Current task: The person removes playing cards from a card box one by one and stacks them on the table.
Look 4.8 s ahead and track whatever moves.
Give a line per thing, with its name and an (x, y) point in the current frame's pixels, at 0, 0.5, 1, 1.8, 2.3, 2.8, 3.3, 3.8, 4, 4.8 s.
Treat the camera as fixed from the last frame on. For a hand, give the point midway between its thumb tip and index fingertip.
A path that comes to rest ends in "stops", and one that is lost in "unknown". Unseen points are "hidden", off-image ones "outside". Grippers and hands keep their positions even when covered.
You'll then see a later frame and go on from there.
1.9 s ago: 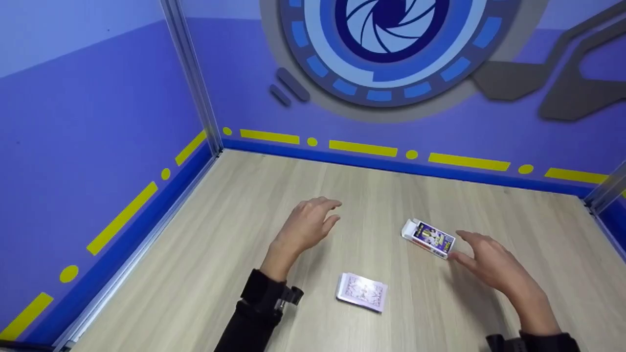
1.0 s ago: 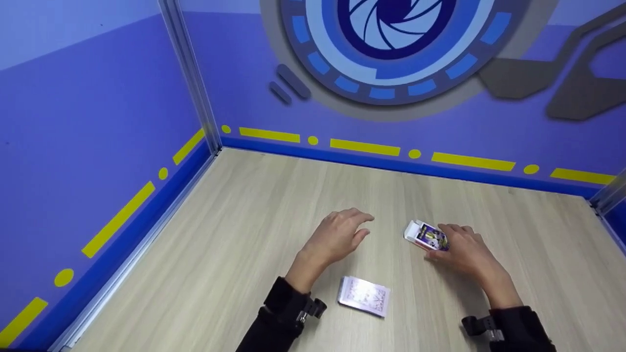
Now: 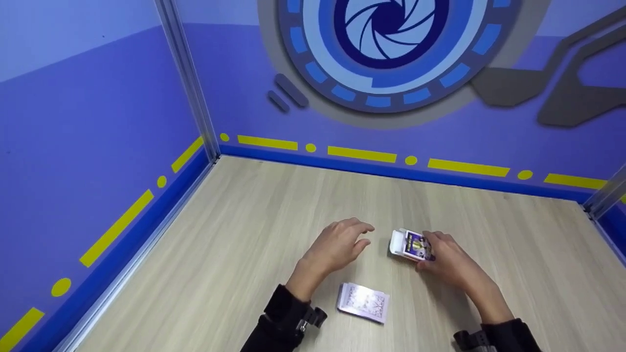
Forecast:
purple card box: (414, 245) (405, 246) (412, 246) (416, 252) (414, 254) (417, 253) (427, 248) (423, 250) (424, 250) (440, 240)
pink-backed playing card: hidden hidden hidden hidden hidden (392, 249) (387, 240) (385, 245) (385, 245) (381, 285)
left hand: (374, 238) (389, 241) (396, 237) (400, 244) (397, 247) (394, 244) (379, 234) (387, 249) (384, 250) (368, 285)
right hand: (423, 252) (413, 251) (414, 253) (417, 259) (416, 261) (417, 259) (425, 255) (422, 257) (423, 257) (442, 248)

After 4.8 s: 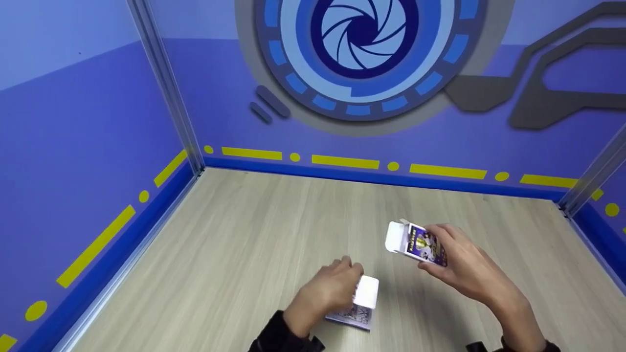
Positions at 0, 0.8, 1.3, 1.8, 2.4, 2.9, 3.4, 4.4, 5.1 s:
purple card box: (421, 243) (420, 244) (419, 244) (418, 245) (417, 246) (417, 247) (413, 248) (395, 264) (394, 265)
pink-backed playing card: (365, 291) (364, 312) (368, 314) (368, 312) (364, 311) (364, 311) (352, 307) stops
left hand: (353, 292) (348, 308) (359, 316) (360, 313) (355, 310) (356, 313) (369, 277) (376, 259) (374, 261)
right hand: (423, 252) (423, 251) (421, 252) (420, 253) (419, 254) (419, 254) (416, 256) (396, 270) (395, 271)

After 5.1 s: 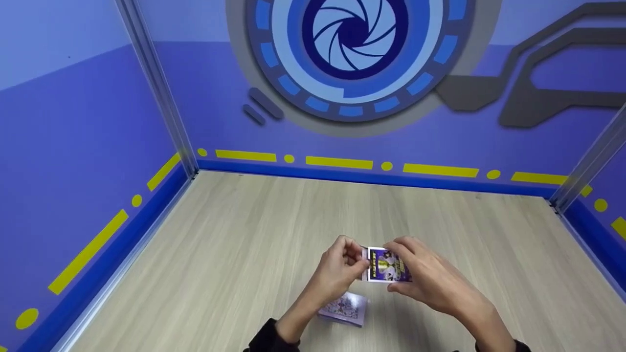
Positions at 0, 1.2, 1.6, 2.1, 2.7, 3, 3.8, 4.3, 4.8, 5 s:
purple card box: (387, 265) (397, 260) (400, 257) (421, 245) (433, 241) (432, 241) (429, 241) stops
pink-backed playing card: hidden (360, 259) (357, 256) (343, 264) (351, 300) (352, 305) (351, 308) (354, 309) (345, 305) (345, 305)
left hand: (368, 261) (366, 264) (359, 259) (343, 266) (344, 300) (347, 308) (342, 311) (342, 308) (345, 307) (349, 274)
right hand: (388, 271) (395, 266) (399, 264) (423, 253) (435, 248) (434, 249) (431, 249) stops

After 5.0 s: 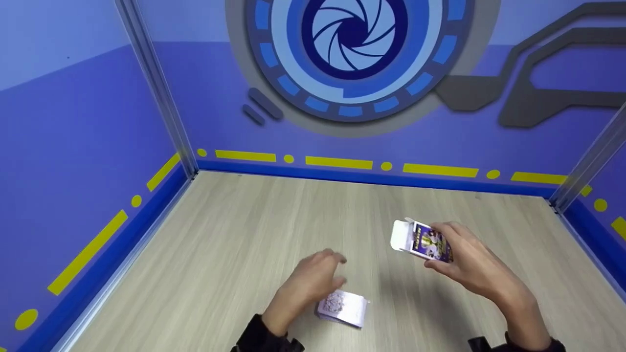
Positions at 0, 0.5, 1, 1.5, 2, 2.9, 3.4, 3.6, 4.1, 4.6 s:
purple card box: (425, 242) (400, 249) (389, 258) (383, 263) (385, 263) (390, 261) (394, 257) (399, 251) (422, 237) (427, 236)
pink-backed playing card: hidden hidden hidden hidden (359, 261) (357, 259) (356, 254) (348, 252) (342, 261) (351, 290)
left hand: (349, 275) (368, 253) (369, 257) (364, 260) (361, 258) (363, 268) (357, 259) (348, 255) (341, 260) (346, 293)
right hand: (428, 249) (403, 256) (389, 265) (383, 269) (386, 269) (389, 266) (394, 263) (401, 258) (424, 245) (428, 244)

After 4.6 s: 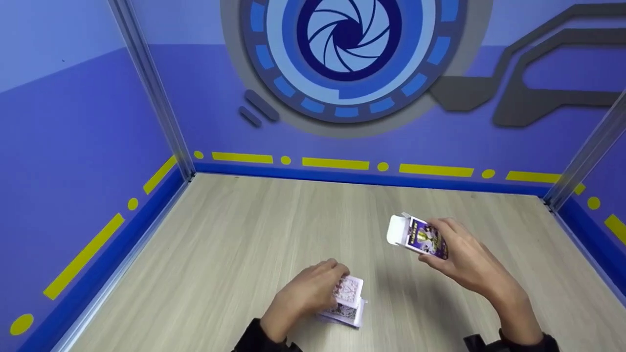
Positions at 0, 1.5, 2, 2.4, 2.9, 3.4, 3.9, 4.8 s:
purple card box: (423, 236) (418, 239) (418, 240) (418, 239) (410, 241) (387, 255) (379, 260) (379, 262)
pink-backed playing card: (347, 290) (355, 311) (355, 312) (342, 308) stops
left hand: (344, 293) (352, 317) (353, 315) (357, 309) (355, 256) stops
right hand: (424, 244) (421, 248) (420, 248) (420, 248) (413, 250) (389, 262) (382, 266) (380, 268)

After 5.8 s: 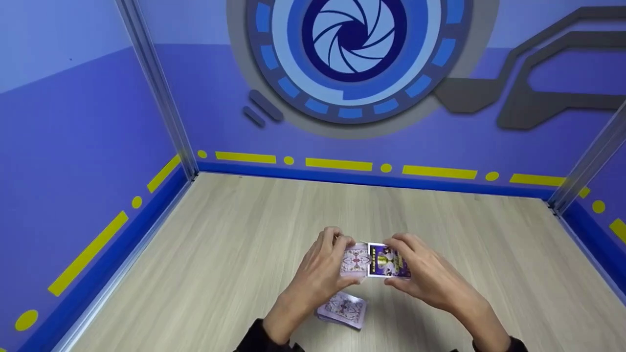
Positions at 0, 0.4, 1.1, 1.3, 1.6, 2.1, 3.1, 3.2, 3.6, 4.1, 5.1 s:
purple card box: (387, 260) (393, 256) (428, 235) (432, 233) (432, 233) (431, 235) (428, 236) (429, 236) (428, 237) (425, 238) (391, 256)
pink-backed playing card: (354, 260) (354, 254) (342, 260) (346, 272) (352, 293) (353, 306) (358, 311) (359, 311) (359, 310) (352, 307) (352, 307)
left hand: (360, 265) (357, 257) (342, 260) (345, 273) (346, 296) (346, 310) (356, 319) (356, 319) (355, 317) (360, 297) (365, 257)
right hand: (388, 265) (392, 262) (428, 243) (432, 241) (433, 241) (432, 242) (429, 243) (429, 243) (428, 244) (425, 245) (390, 263)

